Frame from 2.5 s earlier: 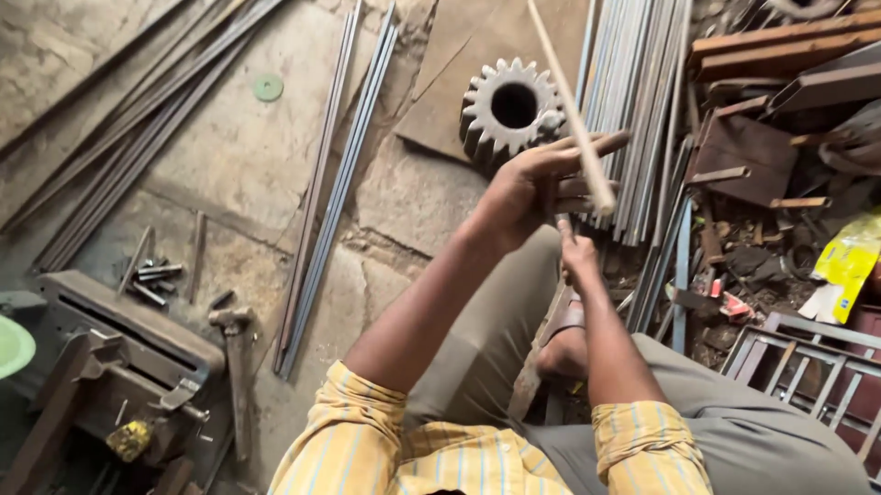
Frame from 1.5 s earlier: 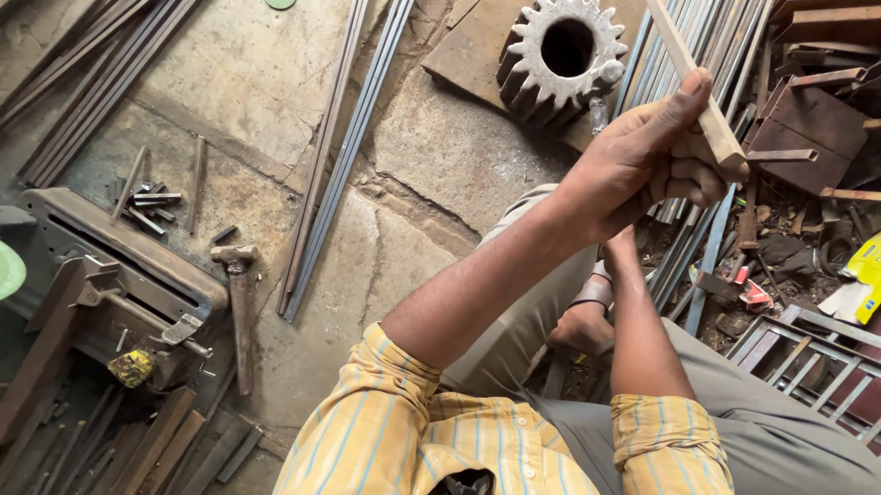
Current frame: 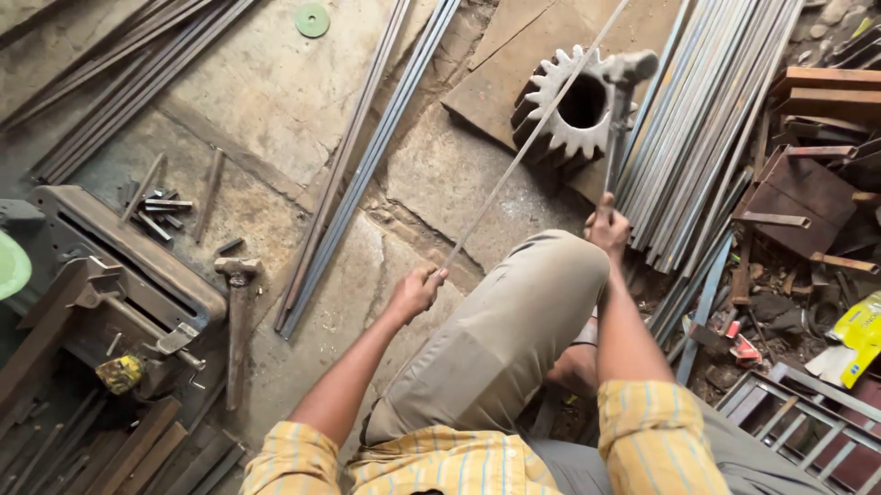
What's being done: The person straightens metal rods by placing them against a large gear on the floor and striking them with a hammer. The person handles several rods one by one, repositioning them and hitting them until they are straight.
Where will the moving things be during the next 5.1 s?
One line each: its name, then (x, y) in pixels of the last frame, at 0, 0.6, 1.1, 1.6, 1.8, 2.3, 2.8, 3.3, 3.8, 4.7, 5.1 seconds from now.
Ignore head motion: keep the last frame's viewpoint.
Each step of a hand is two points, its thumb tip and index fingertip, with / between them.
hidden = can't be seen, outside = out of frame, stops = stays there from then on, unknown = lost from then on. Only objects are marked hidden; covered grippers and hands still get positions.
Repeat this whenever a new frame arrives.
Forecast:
long thin square metal rod: (530, 143) (672, 113) (709, 117) (698, 124) (696, 125) (698, 132) (542, 133) (483, 201) (482, 202) (478, 212) (467, 230)
hammer with a steel handle: (615, 144) (611, 177) (613, 189) (610, 194) (607, 194) (605, 196) (622, 184) (776, 94) (711, 58) (627, 206) (628, 194)
left hand: (446, 270)/(441, 283) (689, 218)/(722, 172) (740, 200)/(771, 222) (735, 200)/(778, 233) (730, 197)/(762, 230) (726, 192)/(749, 242) (455, 246)/(449, 262) (348, 350)/(343, 364) (346, 345)/(333, 370) (485, 218)/(473, 213) (511, 193)/(493, 196)
right hand: (605, 195)/(591, 226) (652, 239)/(625, 245) (668, 264)/(655, 267) (666, 265)/(638, 269) (645, 258)/(615, 265) (615, 254)/(598, 269) (620, 228)/(596, 257) (729, 130)/(688, 149) (694, 102)/(662, 138) (609, 251)/(609, 258) (636, 186)/(622, 191)

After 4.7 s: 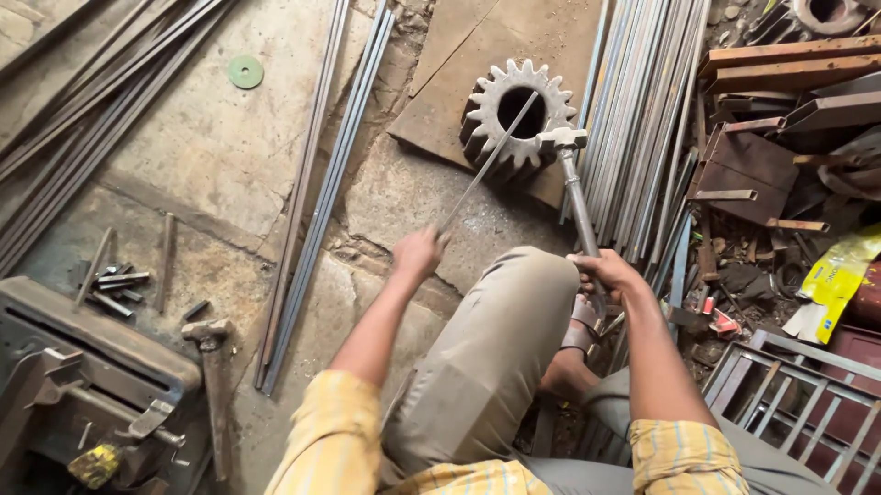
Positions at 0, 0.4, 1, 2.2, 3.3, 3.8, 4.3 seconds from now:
long thin square metal rod: (438, 237) (430, 255) (436, 260) (414, 273) (528, 88) (583, 26) (575, 30)
hammer with a steel handle: (578, 209) (577, 197) (592, 118) (567, 151) (546, 303) (571, 267) (568, 264)
left hand: (446, 241)/(433, 237) (466, 213)/(450, 219) (467, 224)/(445, 197) (456, 230)/(434, 199) (446, 219)/(438, 204) (432, 162)/(431, 163) (468, 153)/(470, 150)
right hand: (569, 256)/(571, 262) (583, 190)/(572, 195) (615, 137)/(607, 133) (590, 160)/(583, 160) (529, 282)/(539, 259) (572, 287)/(578, 263) (572, 274)/(575, 265)

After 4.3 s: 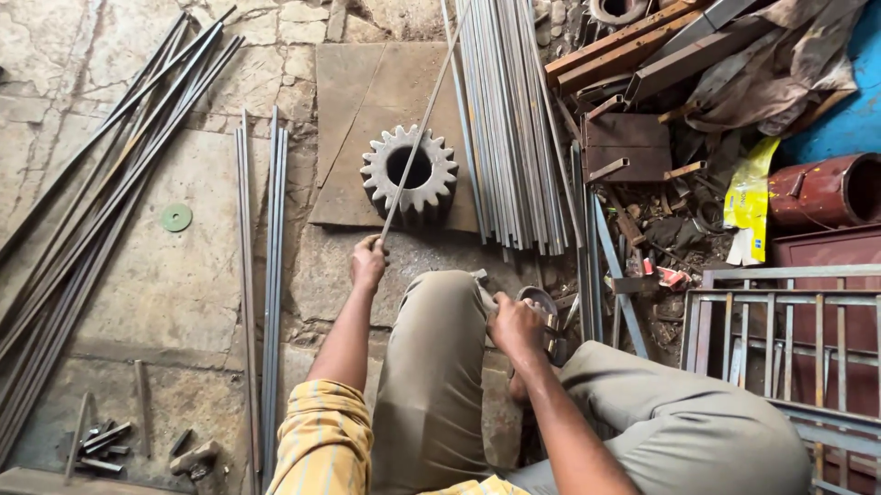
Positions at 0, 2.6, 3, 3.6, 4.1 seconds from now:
hammer with a steel handle: (490, 302) hidden hidden (512, 285) (505, 295)
rusty brown metal rod: (249, 302) (249, 302) (249, 302) (249, 302) (249, 337)
left hand: (381, 239)/(383, 235) outside (271, 436)/(255, 437) (289, 433)/(259, 440) (261, 451)/(249, 456)

